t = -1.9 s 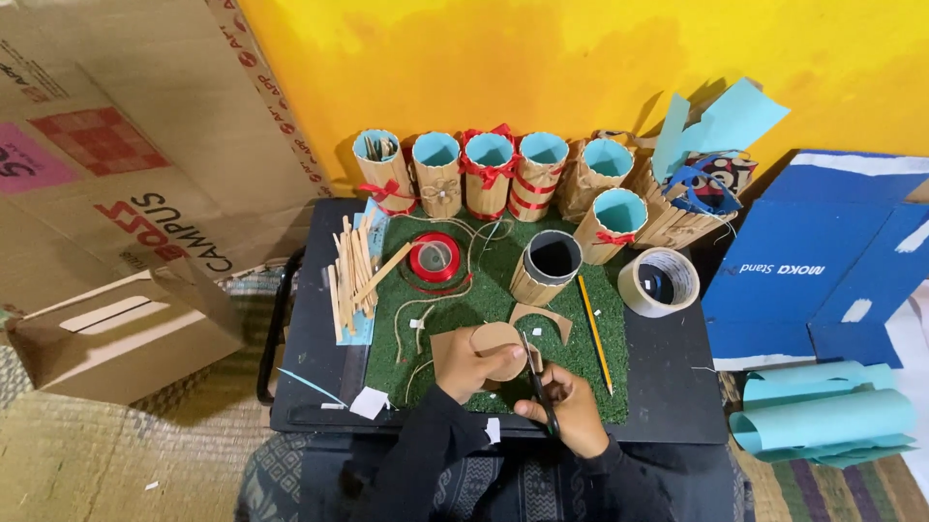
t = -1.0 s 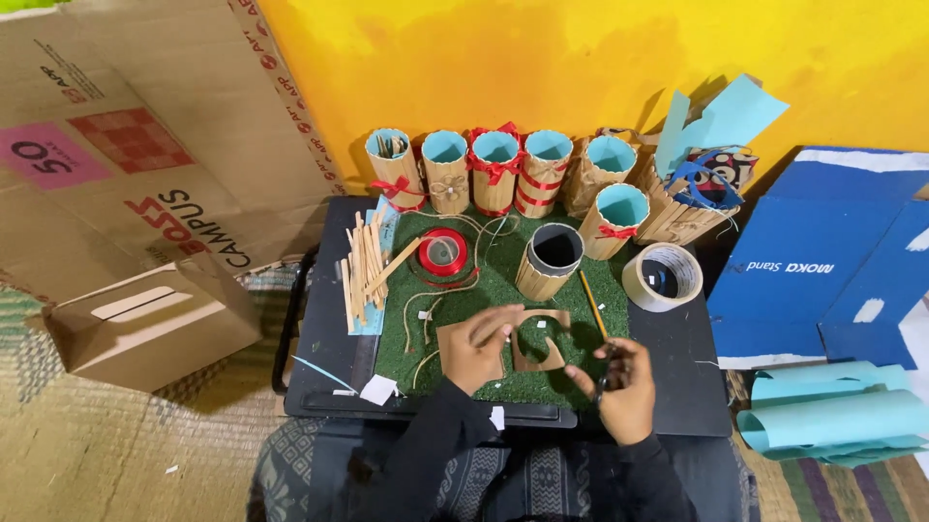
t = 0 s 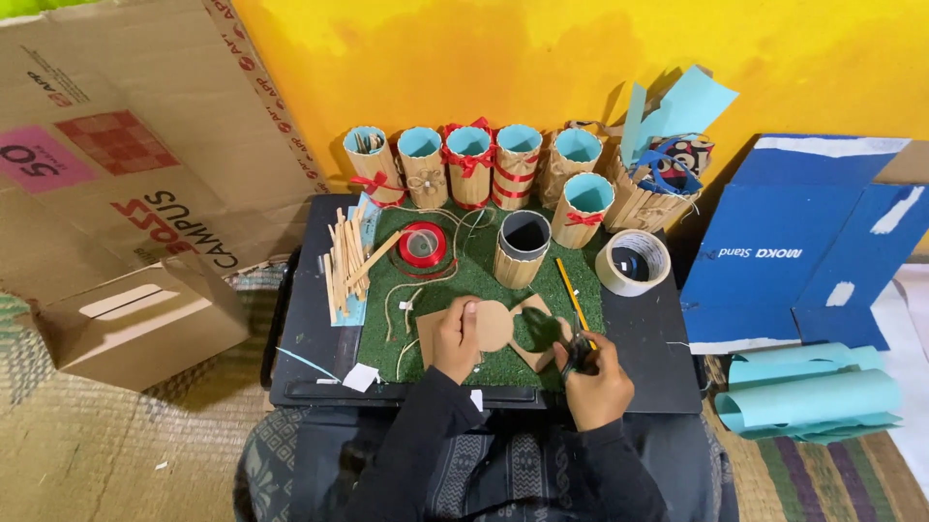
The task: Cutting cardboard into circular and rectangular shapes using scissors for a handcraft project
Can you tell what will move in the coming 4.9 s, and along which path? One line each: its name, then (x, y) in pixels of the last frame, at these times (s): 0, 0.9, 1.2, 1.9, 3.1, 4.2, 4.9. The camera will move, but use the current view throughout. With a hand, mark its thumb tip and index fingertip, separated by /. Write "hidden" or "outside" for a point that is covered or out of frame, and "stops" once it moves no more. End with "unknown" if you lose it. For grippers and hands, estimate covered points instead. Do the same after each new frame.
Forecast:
green-handled scissors: (570, 345) (586, 336) (565, 335) (556, 306) stops
cardboard offcut with round hole: (539, 332) (561, 323) (558, 326) hidden (565, 306) stops
stick-covered tube with grey lining: (521, 248) (521, 248) (521, 248) (513, 248) (492, 306) (492, 308) (508, 246)
left hand: (471, 308)/(478, 305) (470, 304)/(481, 286) (460, 321)/(470, 295) (443, 326)/(449, 319) (445, 329)/(448, 319) (447, 335)/(448, 322) (457, 339)/(463, 328)
right hand: (559, 349)/(588, 334) (554, 352)/(595, 327) (574, 359)/(588, 323) (492, 261)/(532, 193) (484, 329)/(495, 263) (486, 330)/(496, 263) (495, 256)/(530, 203)

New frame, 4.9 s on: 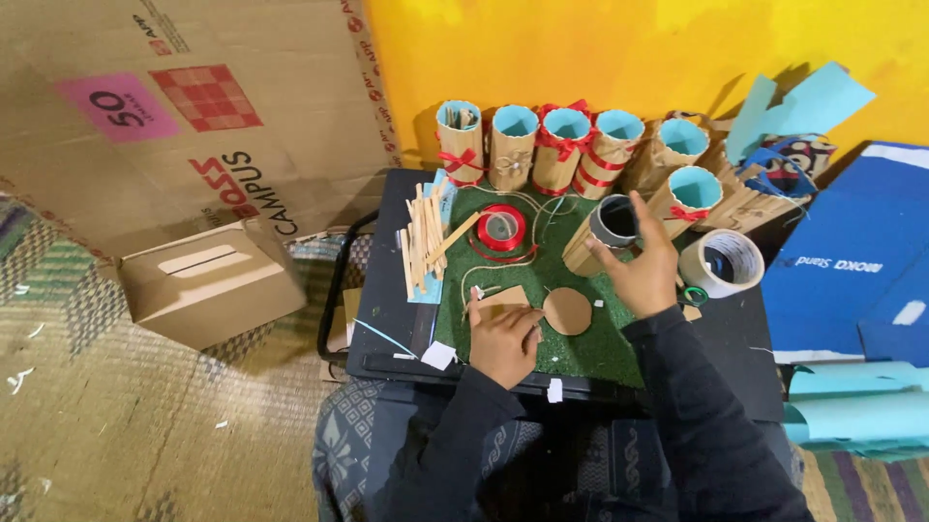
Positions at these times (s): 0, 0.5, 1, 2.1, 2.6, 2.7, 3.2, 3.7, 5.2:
green-handled scissors: (685, 294) (685, 294) (685, 294) (685, 294) (685, 294) (685, 294) (685, 294) (685, 294) (652, 312)
white tape roll: (721, 262) (721, 262) (721, 262) (737, 263) (787, 275) (760, 273) (717, 286) stops
small white piece of tape: (555, 390) (555, 390) (555, 390) (555, 390) (555, 390) (555, 390) (544, 391) (557, 401) (533, 402)
left hand: (536, 325)/(542, 314) (528, 323)/(533, 318) (437, 369)/(430, 362) (453, 377)/(443, 369) (508, 392)/(500, 392) (528, 403)/(518, 413) (536, 398)/(538, 399) (544, 404)/(555, 406) (527, 401)/(525, 396)
right hand: (590, 244)/(637, 191) (602, 309)/(634, 279) (543, 402)/(544, 377) (739, 305)/(756, 259) (781, 310)/(785, 299) (757, 307)/(761, 297) (681, 319)/(688, 308) (579, 408)/(581, 398) (653, 354)/(669, 328)

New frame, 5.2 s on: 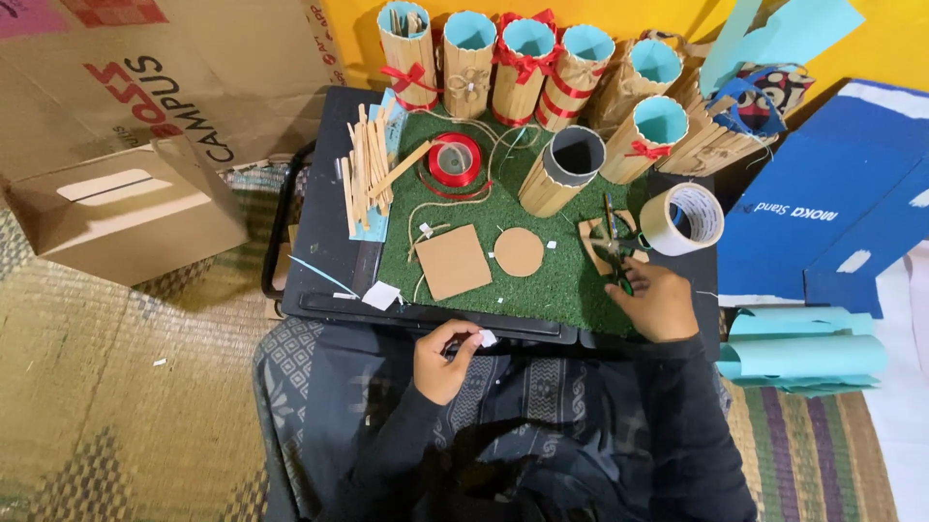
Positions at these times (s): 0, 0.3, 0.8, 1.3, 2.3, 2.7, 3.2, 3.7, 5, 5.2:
green-handled scissors: (615, 246) (572, 294) (552, 303) (512, 386) (508, 389) (509, 386) (508, 394) (563, 371) (551, 367) (549, 366)
small white piece of tape: (486, 338) (478, 328) (478, 325) (478, 325) (491, 343) (485, 343) (490, 347) (493, 370) (511, 351) (510, 363)
left hand: (482, 336)/(481, 331) (469, 328)/(469, 325) (470, 328)/(467, 323) (466, 331)/(466, 321) (482, 344)/(480, 343) (480, 344)/(478, 341) (483, 348)/(485, 342) (487, 366)/(490, 363) (502, 355)/(506, 347) (499, 366)/(501, 357)
right hand: (613, 289)/(631, 263) (563, 335)/(579, 300) (565, 333)/(573, 300) (510, 427)/(511, 376) (505, 421)/(505, 381) (507, 415)/(497, 380) (497, 421)/(502, 373) (541, 393)/(554, 358) (518, 380)/(534, 357) (511, 383)/(529, 358)

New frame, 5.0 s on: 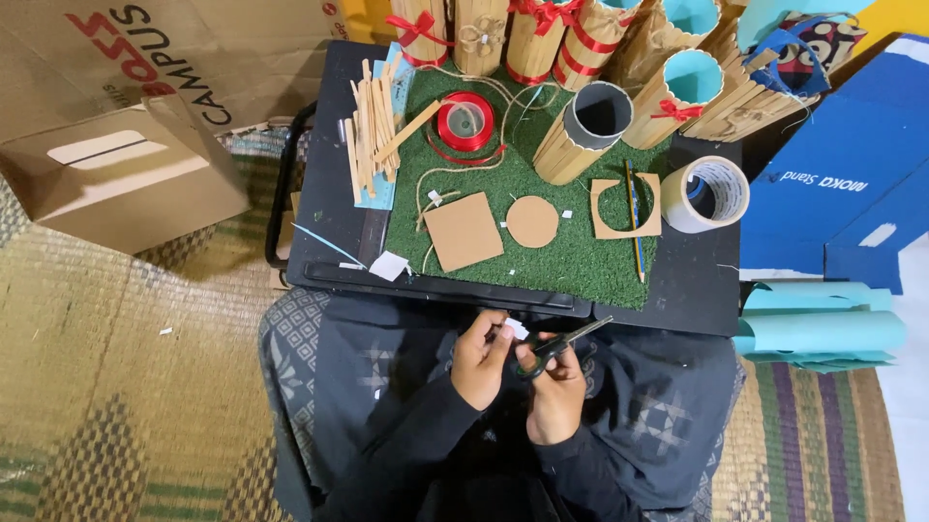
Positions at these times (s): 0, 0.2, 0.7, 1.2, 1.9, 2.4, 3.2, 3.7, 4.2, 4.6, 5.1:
green-handled scissors: (557, 345) (556, 345) (563, 342) (516, 384) (518, 380) (516, 381) (525, 389) (531, 396) (548, 379) (548, 357) (552, 359)
small white piece of tape: (517, 329) (515, 341) (519, 333) (499, 319) (509, 329) (504, 332) (510, 335) (515, 344) (481, 329) (475, 314) (514, 329)
left hand: (508, 333)/(512, 325) (505, 345)/(508, 335) (512, 343)/(512, 337) (492, 328)/(494, 327) (501, 337)/(501, 339) (501, 339)/(501, 339) (506, 342)/(506, 338) (510, 353)/(510, 347) (474, 331)/(481, 329) (487, 346)/(476, 317) (508, 334)/(509, 327)
right hand: (524, 358)/(540, 336) (517, 362)/(535, 336) (523, 356)/(542, 331) (502, 419)/(505, 365) (502, 415)/(508, 365) (499, 415)/(506, 369) (511, 425)/(514, 368) (520, 441)/(511, 369) (533, 412)/(531, 369) (521, 393)/(572, 327) (530, 383)/(555, 328)

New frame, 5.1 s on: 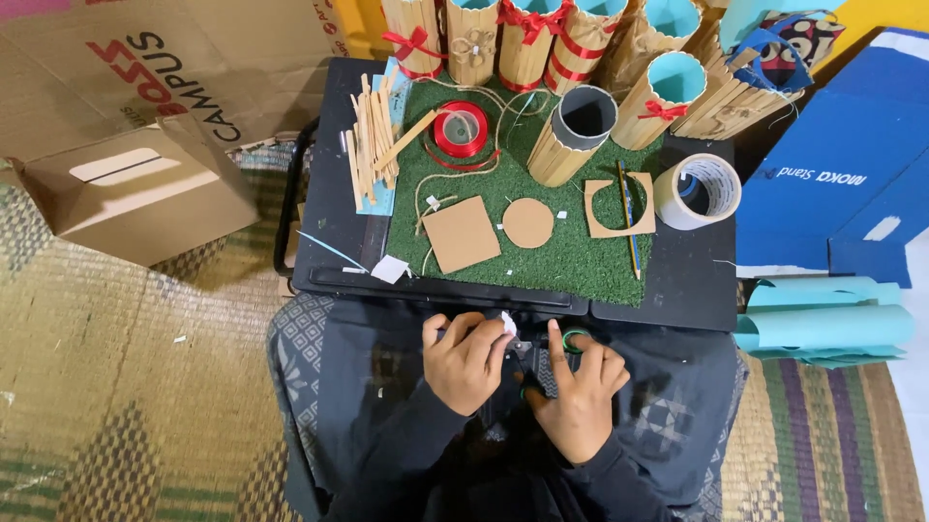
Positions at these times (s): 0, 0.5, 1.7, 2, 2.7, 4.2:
green-handled scissors: (549, 355) (576, 334) (580, 328) (544, 285) (540, 281) (543, 275)
small white piece of tape: (508, 325) (495, 236) (504, 188) stops
left hand: (503, 330)/(503, 323) (512, 261)/(493, 232) (521, 236)/(500, 196) stops
right hand: (529, 380)/(550, 324) (564, 369)/(602, 313) (549, 338)/(570, 302) (537, 301)/(537, 311) (552, 274)/(544, 296) (557, 260)/(560, 296)

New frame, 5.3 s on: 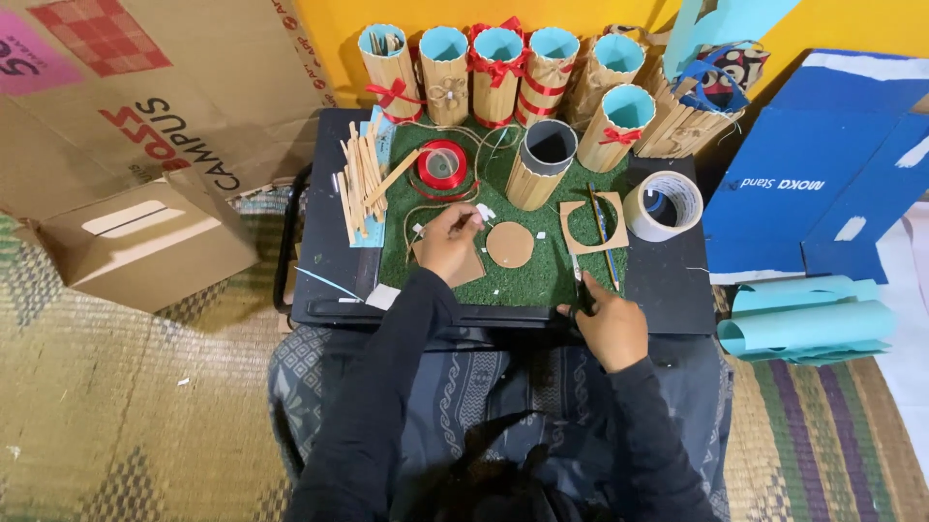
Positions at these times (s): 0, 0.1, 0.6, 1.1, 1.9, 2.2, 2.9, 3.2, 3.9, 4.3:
green-handled scissors: (582, 287) (581, 282) (564, 271) (547, 276) stops
small white piece of tape: (483, 212) (482, 213) (507, 283) (507, 316) (507, 340) (569, 303) (526, 254) (527, 278) (535, 308) (534, 310)
left hand: (477, 215)/(483, 216) (474, 217)/(481, 217) (494, 274)/(507, 282) (497, 312)/(501, 319) (499, 337)/(506, 340) (412, 317)/(418, 319) (434, 303)/(431, 303) (435, 304)/(431, 301) (495, 274)/(479, 237) (502, 272)/(500, 235)
right hand: (563, 310)/(585, 276) (563, 308)/(588, 272) (558, 279)/(556, 265) (512, 319)/(509, 319) (512, 326)/(508, 342) (570, 305)/(566, 308) (531, 256)/(527, 250) (537, 277)/(513, 248) (541, 279)/(521, 257) (541, 283)/(522, 264)

